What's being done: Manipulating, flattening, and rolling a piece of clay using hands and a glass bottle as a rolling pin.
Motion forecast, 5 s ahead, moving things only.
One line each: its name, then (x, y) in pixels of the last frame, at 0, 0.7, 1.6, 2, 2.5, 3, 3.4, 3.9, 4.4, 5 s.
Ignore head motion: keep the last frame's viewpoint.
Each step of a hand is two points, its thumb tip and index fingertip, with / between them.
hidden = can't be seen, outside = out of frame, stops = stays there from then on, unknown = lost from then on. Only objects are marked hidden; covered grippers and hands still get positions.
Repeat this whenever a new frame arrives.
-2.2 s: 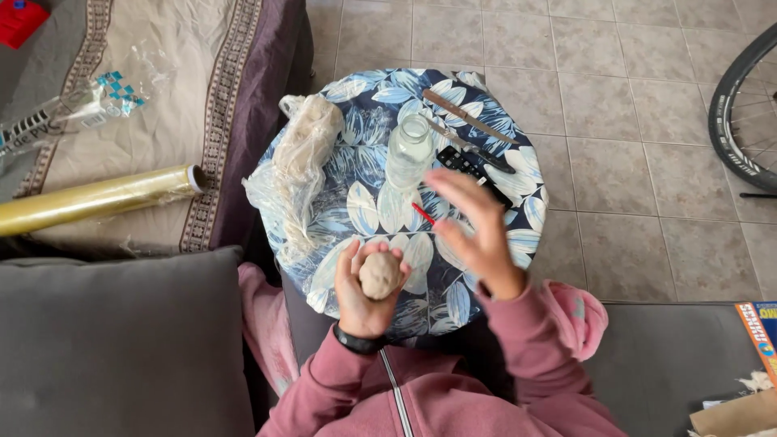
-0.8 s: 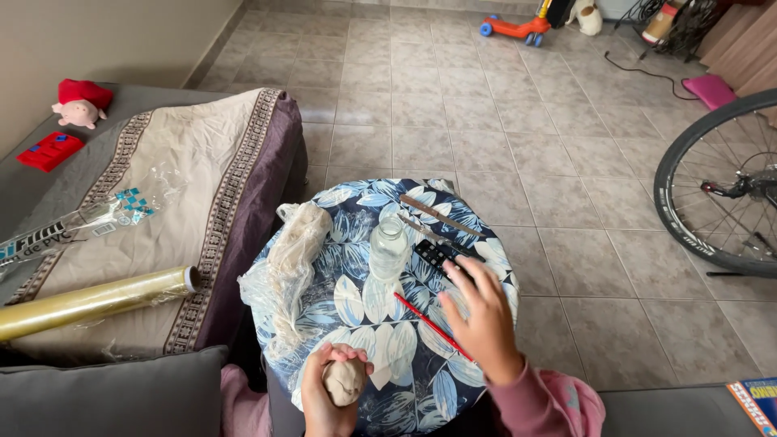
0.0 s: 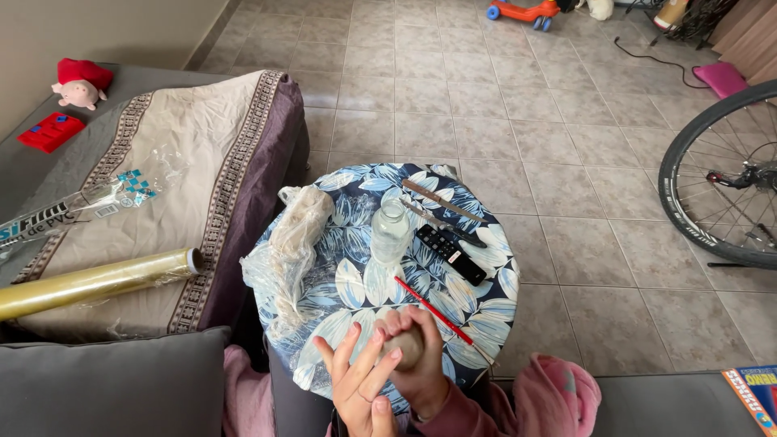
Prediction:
beige ball of clay: (404, 347) (389, 356) (405, 330) (390, 336) (413, 313) (396, 346) (370, 330) (400, 339) (377, 359) (411, 335)
left hand: (384, 396)/(402, 351) (401, 344)/(395, 349) (394, 356)/(386, 311) (412, 336)/(414, 328) (322, 286)/(379, 249) (420, 345)/(416, 333) (340, 299)/(376, 295) (369, 330)/(348, 274) (368, 334)/(401, 343) (392, 386)/(414, 332)
right hand: (407, 315)/(406, 329) (411, 300)/(355, 292) (413, 290)/(407, 311) (409, 281)/(367, 297) (405, 298)/(393, 309) (416, 277)/(367, 270) (373, 333)/(374, 290) (387, 321)/(389, 337) (412, 341)/(411, 293) (404, 321)/(403, 316)

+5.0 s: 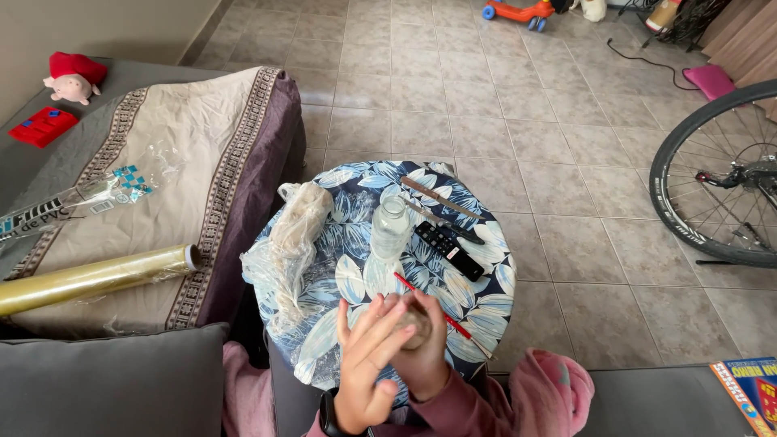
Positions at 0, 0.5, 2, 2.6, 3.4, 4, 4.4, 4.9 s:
beige ball of clay: (410, 328) (383, 352) (386, 359) (365, 354) (416, 354) (372, 363) (402, 341) (394, 337)
left hand: (394, 377)/(414, 324) (342, 320)/(383, 304) (338, 321)/(380, 301) (343, 323)/(358, 336) (362, 332)/(389, 297) (363, 334)/(379, 353) (404, 402)/(425, 348) (326, 334)/(366, 310)
right hand: (403, 314)/(402, 310) (359, 372)/(346, 348) (376, 367)/(361, 352) (406, 360)/(373, 330) (422, 324)/(417, 351) (433, 314)/(395, 298) (413, 306)/(392, 306) (411, 313)/(381, 331)

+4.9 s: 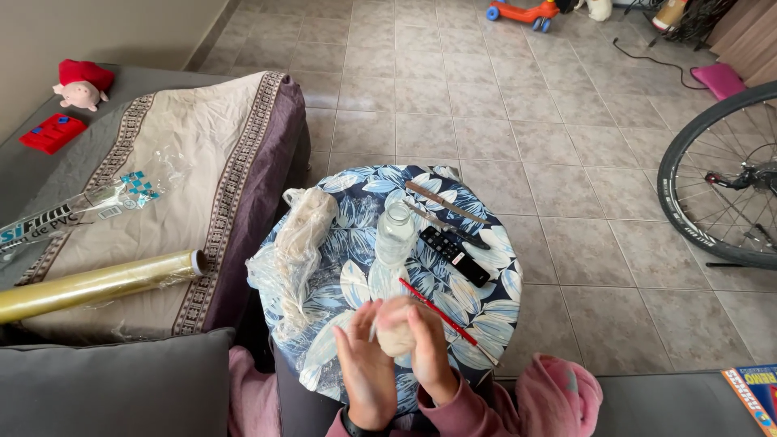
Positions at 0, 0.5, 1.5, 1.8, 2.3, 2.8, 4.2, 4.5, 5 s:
beige ball of clay: (396, 335) (355, 343) (401, 349) (390, 357) (403, 359) (390, 387) (387, 377) (413, 372) (401, 360)
left hand: (330, 331)/(370, 308) (320, 316)/(361, 320) (370, 309)/(389, 275) (353, 336)/(358, 274) (380, 356)/(371, 292) (303, 396)/(317, 311) (376, 366)/(388, 289) (402, 389)/(415, 322) (370, 370)/(351, 306)
right hand: (413, 311)/(383, 329) (424, 320)/(387, 293) (419, 372)/(395, 287) (439, 403)/(423, 319) (437, 349)/(413, 279) (430, 394)/(414, 329) (421, 406)/(404, 331) (447, 368)/(447, 304) (434, 372)/(439, 301)

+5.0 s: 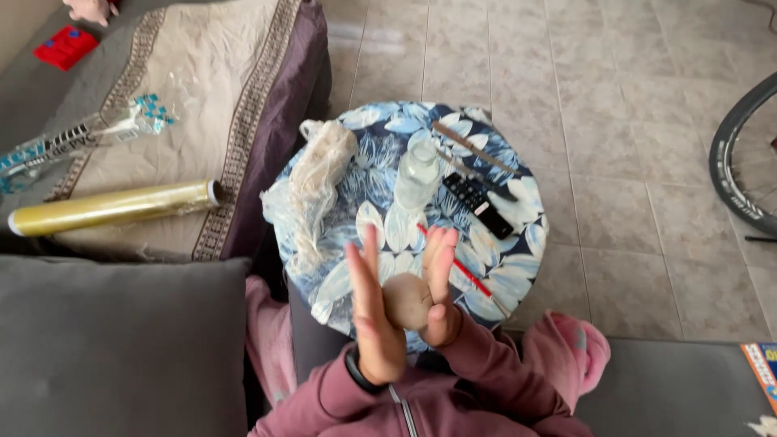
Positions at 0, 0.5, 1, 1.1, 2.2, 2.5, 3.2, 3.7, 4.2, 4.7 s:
beige ball of clay: (407, 301) (405, 304) (393, 281) (391, 280) (422, 266) (420, 272) (379, 279) (438, 280) (404, 292) (408, 281)
left hand: (373, 308)/(357, 243) (380, 302)/(343, 236) (359, 246)/(405, 232) (360, 245)/(397, 238) (373, 247)/(400, 207) (368, 247)/(406, 220) (372, 262)/(385, 270) (391, 295)/(416, 268) (369, 259)/(399, 254) (407, 330)/(416, 295)
right hand: (440, 316)/(452, 245) (433, 324)/(408, 273) (368, 297)/(361, 274) (369, 307)/(354, 266) (414, 253)/(412, 250) (410, 262)/(405, 258) (438, 259)/(408, 232) (450, 244)/(440, 264) (436, 282)/(402, 270) (419, 260)/(395, 261)

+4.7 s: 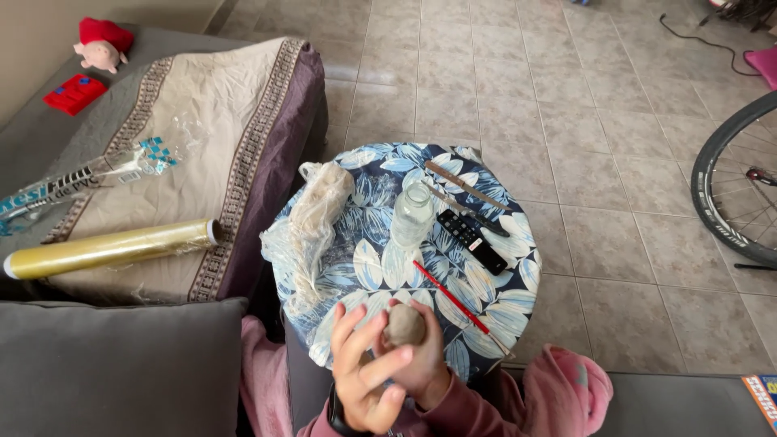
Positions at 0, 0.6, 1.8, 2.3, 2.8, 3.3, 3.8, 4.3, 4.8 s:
beige ball of clay: (406, 327) (443, 320) (407, 321) (390, 340) (386, 340) (383, 310) (402, 316) stops
left hand: (403, 383)/(412, 347) (393, 313)/(421, 287) (365, 296)/(405, 288) (379, 299)/(394, 329) (369, 302)/(393, 327) (352, 280)/(375, 268) (406, 347)/(407, 290) (403, 342)/(401, 301) (403, 337)/(401, 302)
right hand: (416, 305)/(393, 307) (449, 291)/(441, 312) (463, 326)/(400, 276) (391, 361)/(385, 285) (386, 354)/(384, 295) (396, 303)/(377, 281) (393, 328)/(396, 284) (408, 326)/(400, 291) (411, 324)/(407, 295)

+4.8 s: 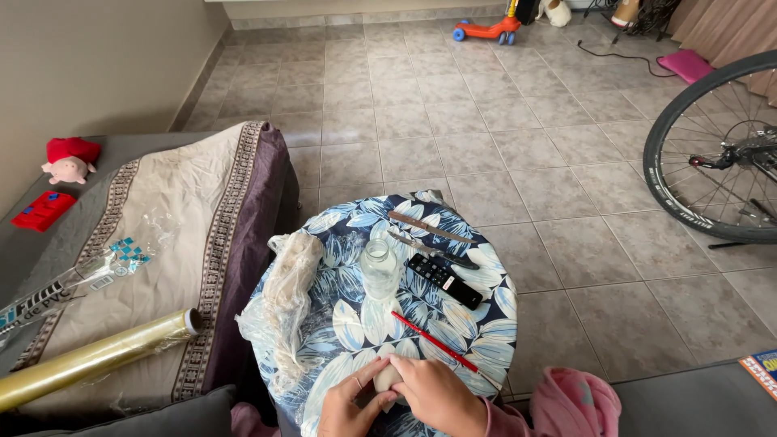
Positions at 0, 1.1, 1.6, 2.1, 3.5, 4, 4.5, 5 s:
left hand: (395, 400)/(387, 362) (395, 393)/(373, 356) (383, 395)/(375, 360) (389, 422)/(376, 361) (393, 415)/(374, 355) (401, 392)/(372, 358) (392, 388)/(370, 357) (387, 389)/(377, 350)
right hand: (399, 385)/(390, 355) (405, 401)/(384, 351) (393, 393)/(383, 354) (399, 388)/(385, 353) (402, 377)/(382, 355) (400, 386)/(390, 354) (400, 381)/(388, 350) (396, 395)/(385, 344)

